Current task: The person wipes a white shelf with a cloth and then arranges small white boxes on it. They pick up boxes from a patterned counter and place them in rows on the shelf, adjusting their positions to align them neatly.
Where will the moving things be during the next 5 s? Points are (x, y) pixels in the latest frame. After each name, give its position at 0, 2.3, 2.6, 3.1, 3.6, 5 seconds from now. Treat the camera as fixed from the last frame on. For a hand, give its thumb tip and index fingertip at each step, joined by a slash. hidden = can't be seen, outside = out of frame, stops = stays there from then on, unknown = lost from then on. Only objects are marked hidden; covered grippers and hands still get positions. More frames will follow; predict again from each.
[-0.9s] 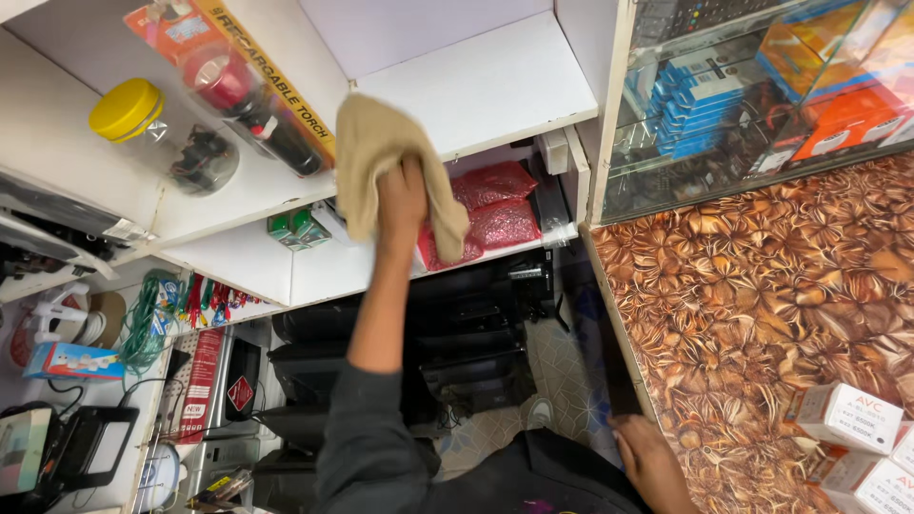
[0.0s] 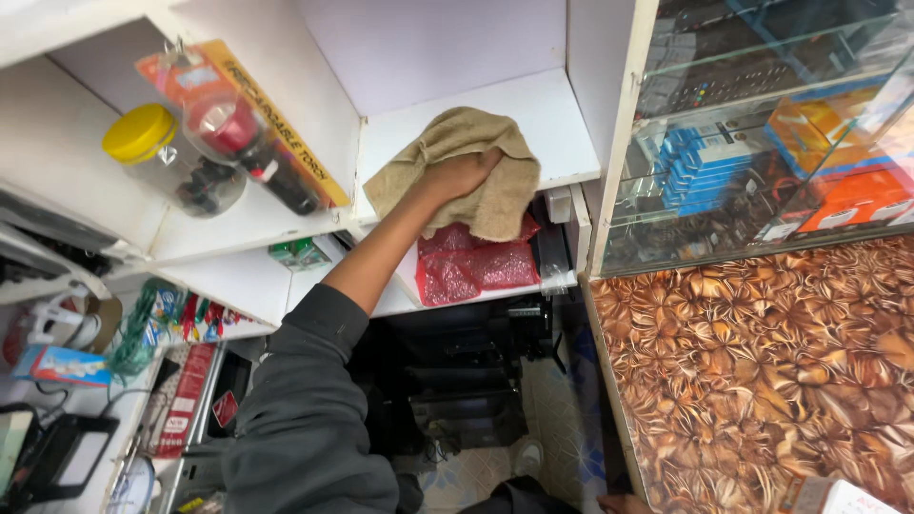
beige cleaning cloth: (457, 164) (428, 137) (418, 140) (415, 153) (417, 142) (426, 286)
left hand: (502, 151)/(500, 173) (463, 124)/(458, 138) (435, 123)/(418, 110) (425, 134)/(401, 126) (426, 114)/(407, 104) (466, 332)/(458, 334)
right hand: (591, 513)/outside outside/(614, 506) (623, 503)/outside outside/(613, 503) outside outside

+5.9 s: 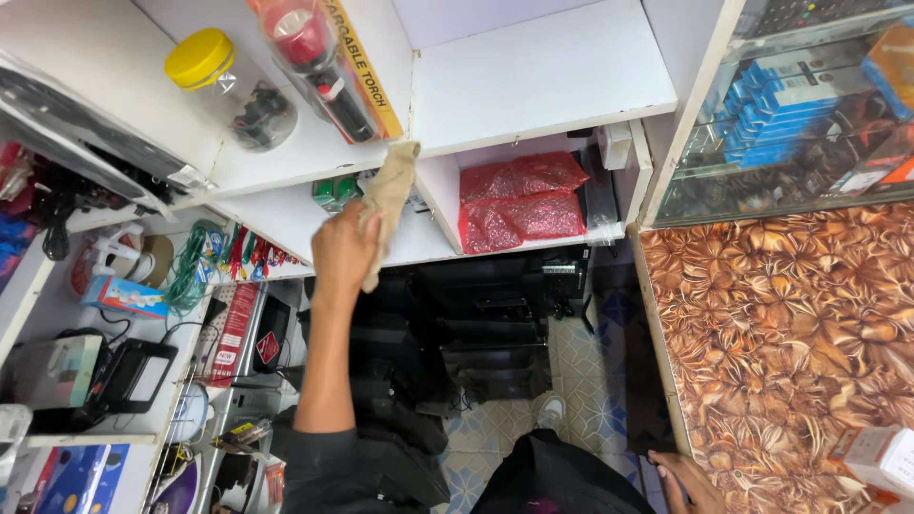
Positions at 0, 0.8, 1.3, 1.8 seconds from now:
beige cleaning cloth: (388, 200) (371, 264) (455, 122) (478, 109)
left hand: (380, 222)/(367, 218) (429, 260)/(382, 218) (465, 95)/(462, 66) (530, 100)/(538, 78)

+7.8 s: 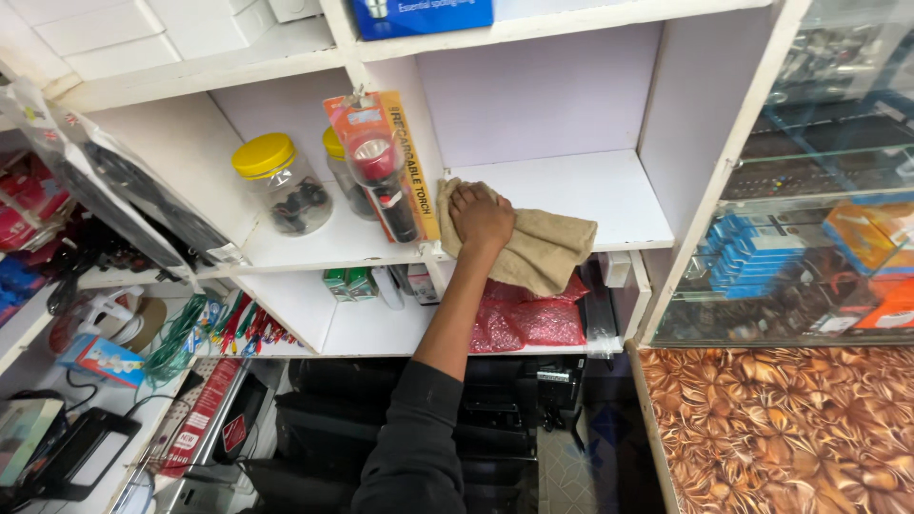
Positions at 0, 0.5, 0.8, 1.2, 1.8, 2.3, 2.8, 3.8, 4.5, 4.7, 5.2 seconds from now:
beige cleaning cloth: (521, 240) (572, 226) (597, 236) (662, 448) (714, 417) (707, 412) stops
left hand: (503, 203)/(475, 194) (606, 196)/(588, 182) (676, 236)/(663, 226) (691, 417)/(700, 448) (817, 449)/(841, 421) outside outside outside outside outside outside

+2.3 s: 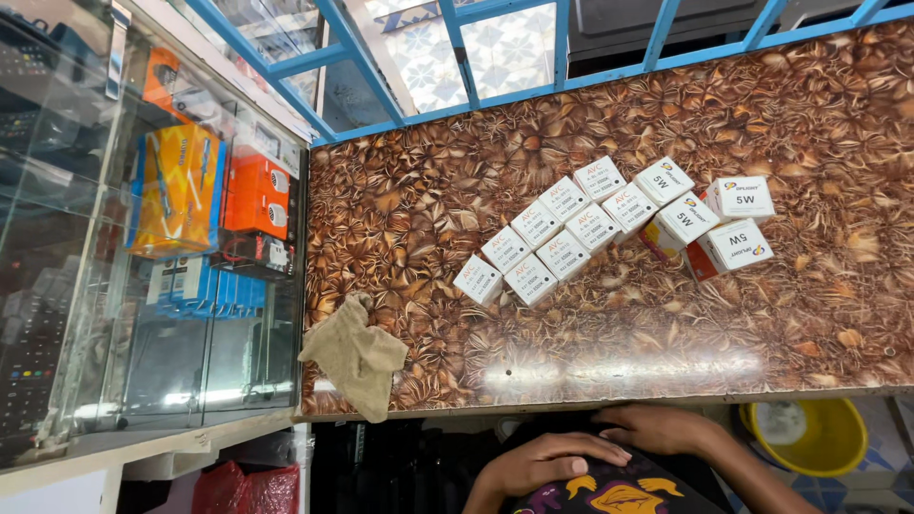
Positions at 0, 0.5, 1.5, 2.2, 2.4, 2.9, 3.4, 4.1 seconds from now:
bunch of three white AVC bulb boxes: (506, 271) (506, 271) (506, 271) (496, 275) (493, 281) (458, 318) (442, 344) (450, 332)
left hand: (588, 472)/(623, 471) (565, 466)/(595, 444) (469, 324)/(458, 306) (493, 313)/(448, 277) (490, 313)/(451, 279) (461, 354)/(414, 332) (445, 381)/(395, 356) (462, 393)/(400, 371)
right hand: (607, 442)/(596, 426) (592, 491)/(542, 485) (573, 426)/(545, 380) (549, 307)/(480, 266) (547, 313)/(479, 280) (518, 331)/(436, 319) (493, 363)/(428, 330) (510, 321)/(490, 281)

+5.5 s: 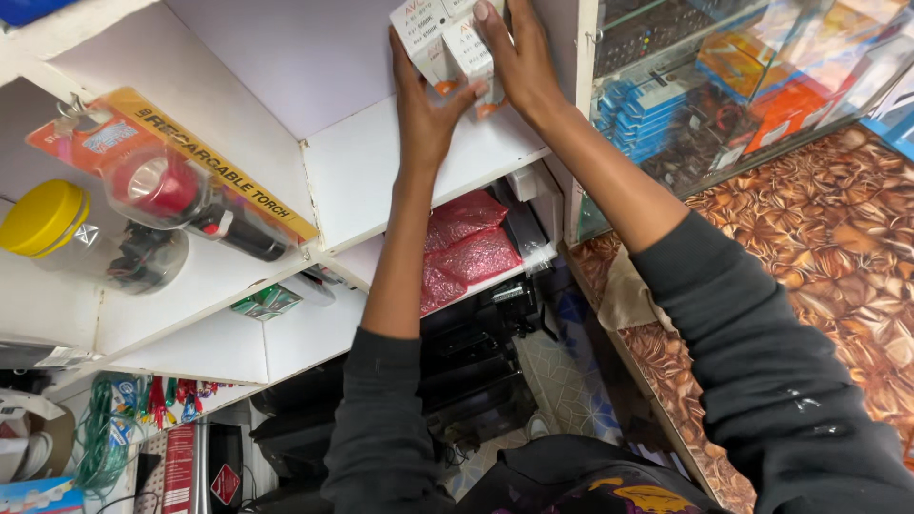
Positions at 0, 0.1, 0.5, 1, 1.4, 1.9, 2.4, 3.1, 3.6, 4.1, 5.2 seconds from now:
bunch of three white AVC bulb boxes: (454, 43) (444, 36) (460, 35) (470, 36) (480, 50) stops
white AVC bulb box: outside outside outside outside outside outside outside outside (843, 409) (534, 208) (446, 60)
white AVC bulb box: outside outside outside outside outside outside outside outside (848, 465) (571, 270) (452, 104)
left hand: (492, 83)/(394, 18) (485, 75)/outside (486, 84)/(411, 21) (470, 100)/(419, 55) (461, 101)/(458, 83) (435, 103)/(445, 97) (595, 277)/(588, 244) outside (844, 429)/(854, 395) (532, 245)/(511, 192) (458, 130)/(413, 89)
right hand: (479, 2)/outside (449, 9)/outside (458, 81)/(465, 51) (488, 89)/(490, 86) (533, 265)/(518, 255) outside outside outside (789, 497)/(818, 508) (561, 306)/(589, 279) (474, 155)/(488, 160)

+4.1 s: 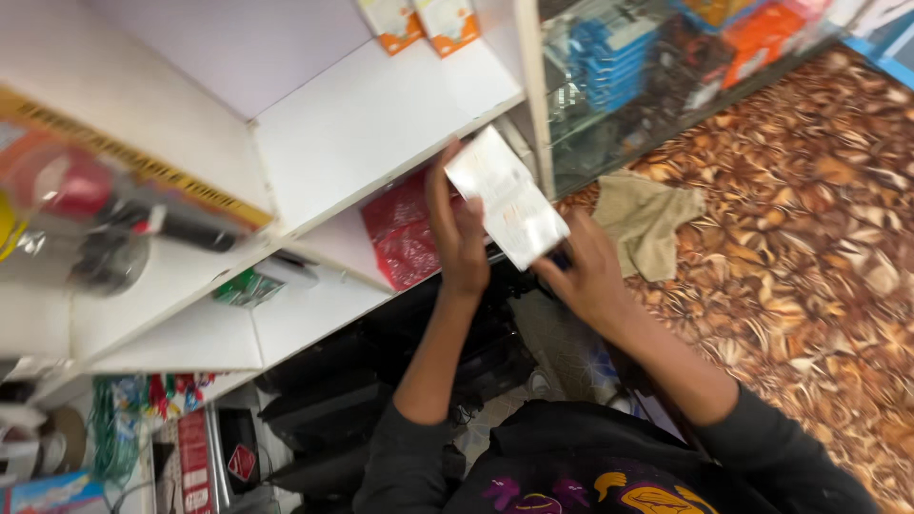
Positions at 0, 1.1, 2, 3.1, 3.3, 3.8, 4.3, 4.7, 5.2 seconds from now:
white AVC bulb box: (484, 167) (370, 14) (370, 14) (370, 14) (370, 14) hidden hidden hidden hidden
white AVC bulb box: (526, 227) (389, 63) (368, 61) (305, 24) (311, 16) hidden hidden hidden hidden
left hand: (478, 206)/(456, 152) (398, 91)/(347, 51) (366, 88)/(320, 51) (398, 60)/(365, 32) (390, 60)/(359, 23) (377, 42)/(344, 42) unknown
right hand: (525, 264)/(551, 234) (419, 117)/(435, 121) (429, 112)/(437, 117) (426, 120)/(438, 129) (428, 118)/(438, 126) (522, 216)/(517, 211) outside/(905, 513) outside outside

